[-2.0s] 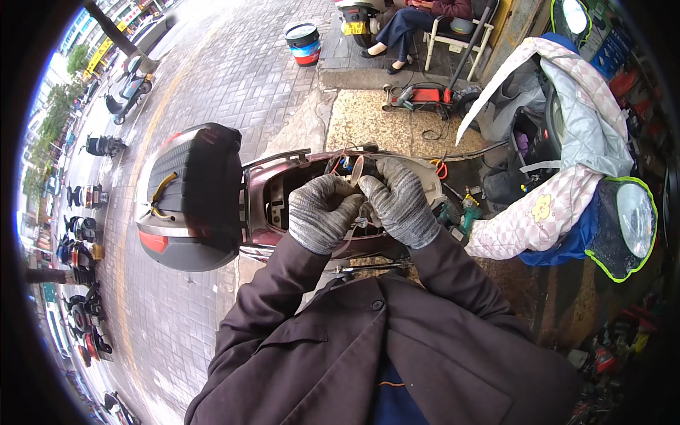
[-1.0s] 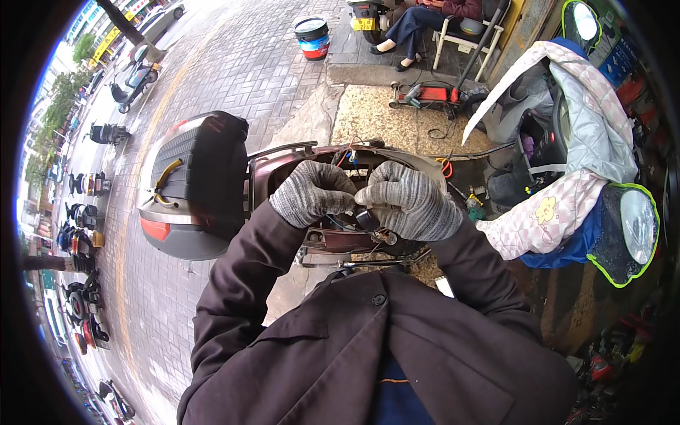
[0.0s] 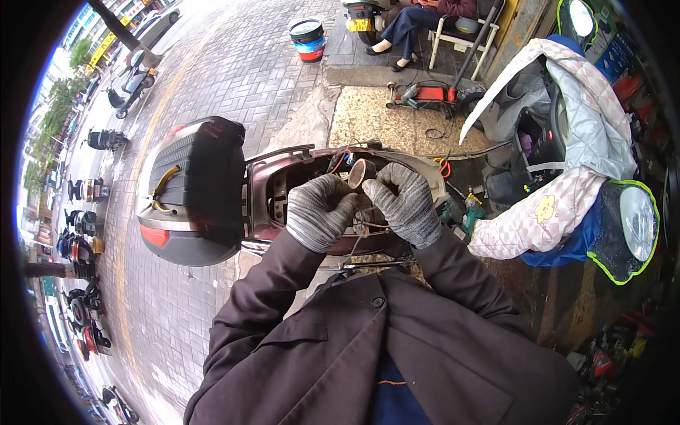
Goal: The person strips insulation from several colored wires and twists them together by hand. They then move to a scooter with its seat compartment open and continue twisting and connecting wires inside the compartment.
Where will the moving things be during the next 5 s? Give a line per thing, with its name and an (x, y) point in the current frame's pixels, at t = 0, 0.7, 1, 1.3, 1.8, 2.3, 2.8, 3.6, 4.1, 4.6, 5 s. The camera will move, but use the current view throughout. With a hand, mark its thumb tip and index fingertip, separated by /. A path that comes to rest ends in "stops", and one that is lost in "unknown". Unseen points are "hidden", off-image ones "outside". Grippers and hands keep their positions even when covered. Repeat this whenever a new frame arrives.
roll of black electrical tape: (361, 174) (366, 189) (369, 197) (370, 203) (371, 180) (372, 171) (358, 165) hidden hidden hidden hidden
bundle of colored scooter wires: (359, 207) (359, 201) (361, 201) (361, 194) (362, 213) (369, 205) (365, 189) (352, 188) (359, 190) (358, 197) (347, 207)
left hand: (353, 198)/(351, 195) (344, 197)/(348, 191) (352, 197)/(353, 194) (354, 199)/(358, 190) (362, 203)/(359, 197) (355, 196)/(362, 182) (349, 180)/(354, 168) (340, 193)/(341, 193) (349, 196)/(349, 190) (353, 206)/(354, 205) (337, 192)/(341, 194)
right hand: (367, 186)/(374, 190) (373, 209)/(382, 191) (365, 222)/(370, 209) (376, 195)/(372, 202) (376, 197)/(370, 192) (375, 183)/(376, 191) (372, 170)/(374, 173) (360, 208)/(369, 183) (355, 211)/(356, 196) (363, 214)/(361, 200) (355, 230)/(352, 231)

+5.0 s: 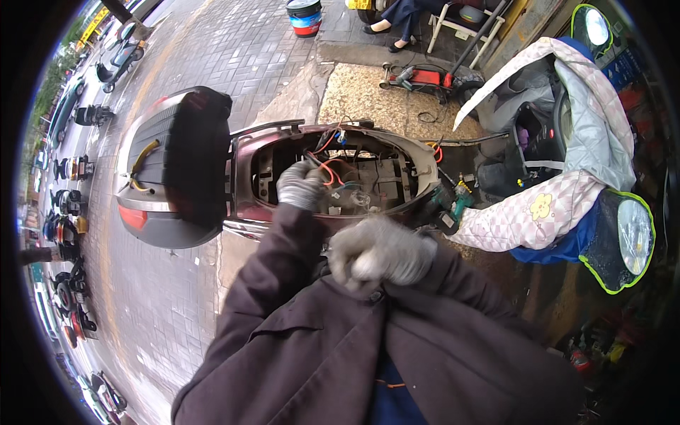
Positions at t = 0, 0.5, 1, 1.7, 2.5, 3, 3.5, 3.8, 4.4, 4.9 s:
bundle of colored scooter wires: (338, 188) (348, 179) (350, 191) (347, 185) (347, 181) (345, 175) (348, 189) (349, 190) (353, 187) (351, 179)
left hand: (328, 172)/(331, 174) (339, 175)/(339, 174) (331, 172)/(348, 177) (331, 166)/(332, 169) (338, 186)/(334, 173) (333, 190)/(325, 175) (339, 198)/(341, 179) (338, 197)/(343, 178) (343, 192)/(342, 168) (341, 180)/(338, 172)
right hand: (348, 216)/(344, 217) (360, 172)/(347, 149) (358, 177)/(356, 171) (361, 172)/(356, 170) (376, 188)/(366, 184) (383, 164)/(377, 153) (353, 186)/(349, 182) (361, 193)/(357, 186) (367, 182)/(368, 175) (362, 181)/(363, 172)

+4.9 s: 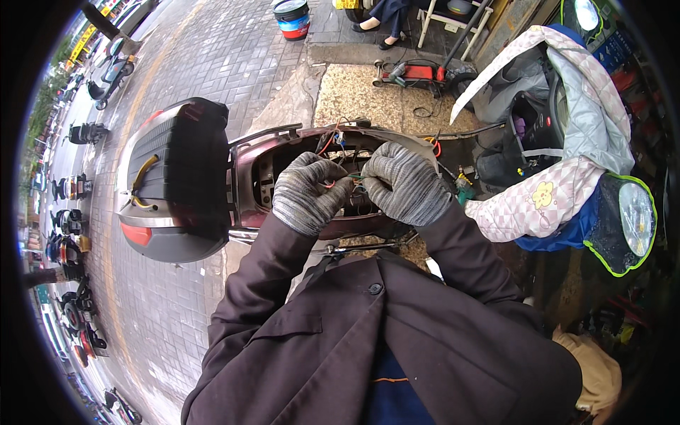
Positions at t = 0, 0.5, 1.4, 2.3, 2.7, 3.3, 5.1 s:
roll of black electrical tape: hidden hidden hidden hidden (388, 204) (348, 216) (330, 195)
bundle of colored scooter wires: (356, 182) (358, 191) (357, 201) (357, 202) (354, 206) (334, 191) (314, 189)
left hand: (346, 183)/(342, 176) (349, 194)/(346, 191) (343, 199)/(344, 194) (349, 206)/(343, 204) (357, 213)/(350, 210) (350, 209)/(333, 206) (332, 207)/(317, 196)
right hand: (367, 183)/(367, 173) (368, 195)/(370, 186) (366, 199)/(368, 190) (374, 195)/(373, 182) (404, 160)/(367, 170) (355, 205)/(350, 168) (346, 195)/(341, 189)

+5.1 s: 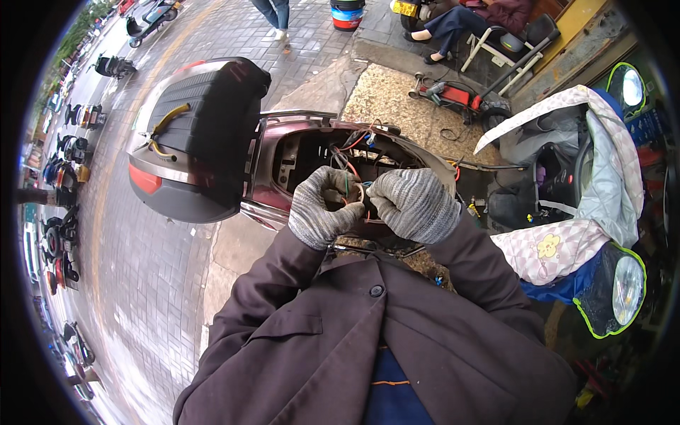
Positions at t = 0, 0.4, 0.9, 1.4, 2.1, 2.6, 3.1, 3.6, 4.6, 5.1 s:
left hand: (361, 207)/(349, 192) (350, 201)/(339, 183) (350, 203)/(339, 191) (353, 211)/(344, 194) (354, 211)/(344, 196) (342, 203)/(337, 203) (349, 182)/(346, 179) (349, 191)/(346, 180) (349, 198)/(344, 189) (353, 196)/(348, 169)
right hand: (379, 199)/(376, 192) (380, 184)/(375, 179) (366, 202)/(366, 191) (376, 202)/(372, 192) (369, 206)/(366, 209) (370, 209)/(375, 202) (382, 202)/(364, 187) (363, 201)/(349, 188) stops

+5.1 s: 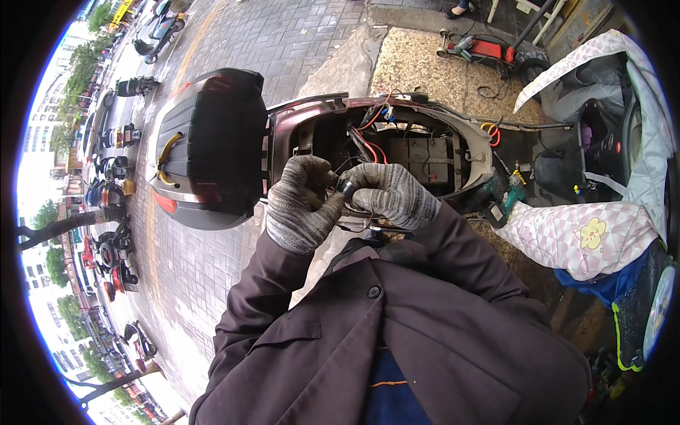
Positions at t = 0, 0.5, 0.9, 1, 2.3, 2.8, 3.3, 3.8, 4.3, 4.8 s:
roll of black electrical tape: (347, 188) (348, 191) (349, 173) (349, 170) (367, 214) (371, 202) (366, 158) (353, 160) (352, 179) (365, 182)
bundle of colored scooter wires: (336, 178) (333, 179) (344, 200) (346, 202) (357, 218) (354, 215) (366, 195) (367, 201) (351, 203) (357, 206)
left hand: (341, 197)/(330, 169) (333, 191)/(321, 165) (333, 188)/(326, 164) (335, 188)/(328, 163) (349, 197)/(355, 190) (349, 197)/(350, 189) (356, 189)/(350, 185) (341, 184)/(342, 178) (339, 181)/(340, 185) (346, 182)/(342, 184)
right hand: (355, 198)/(342, 191) (358, 208)/(344, 194) (354, 192)/(348, 179) (355, 187)/(344, 171) (369, 200)/(358, 194) (370, 186)/(363, 178) (366, 162)/(363, 158) (365, 167)/(376, 171) (369, 200)/(358, 183) (377, 198)/(382, 192)

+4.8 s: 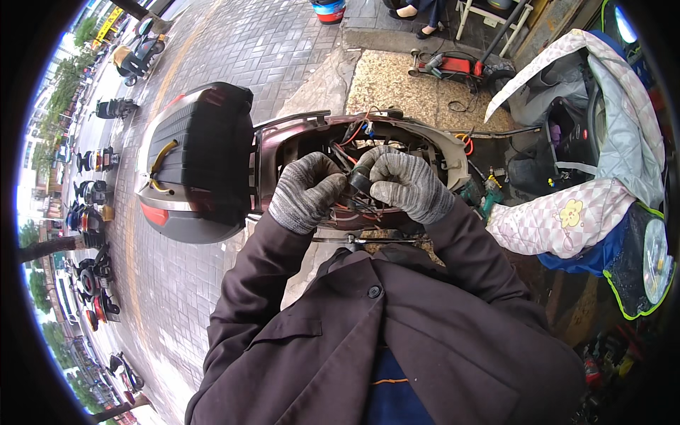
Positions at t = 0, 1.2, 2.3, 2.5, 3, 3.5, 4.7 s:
roll of black electrical tape: (360, 180) (357, 169) (372, 182) (375, 176) (357, 150) hidden hidden
bundle of colored scooter wires: (354, 202) (365, 197) (361, 193) (374, 201) (367, 190) stops
left hand: (343, 180)/(339, 183) (353, 186)/(350, 185) (351, 177)/(351, 173) (364, 191)/(359, 181) (352, 163)/(347, 171) (366, 185)/(368, 157) (368, 177)/(368, 179)
right hand: (372, 193)/(376, 188) (367, 171)/(369, 171) (377, 199)/(372, 189) (385, 156)/(373, 171) (381, 177)/(370, 167) (377, 172)/(368, 166) (377, 192)/(375, 175)

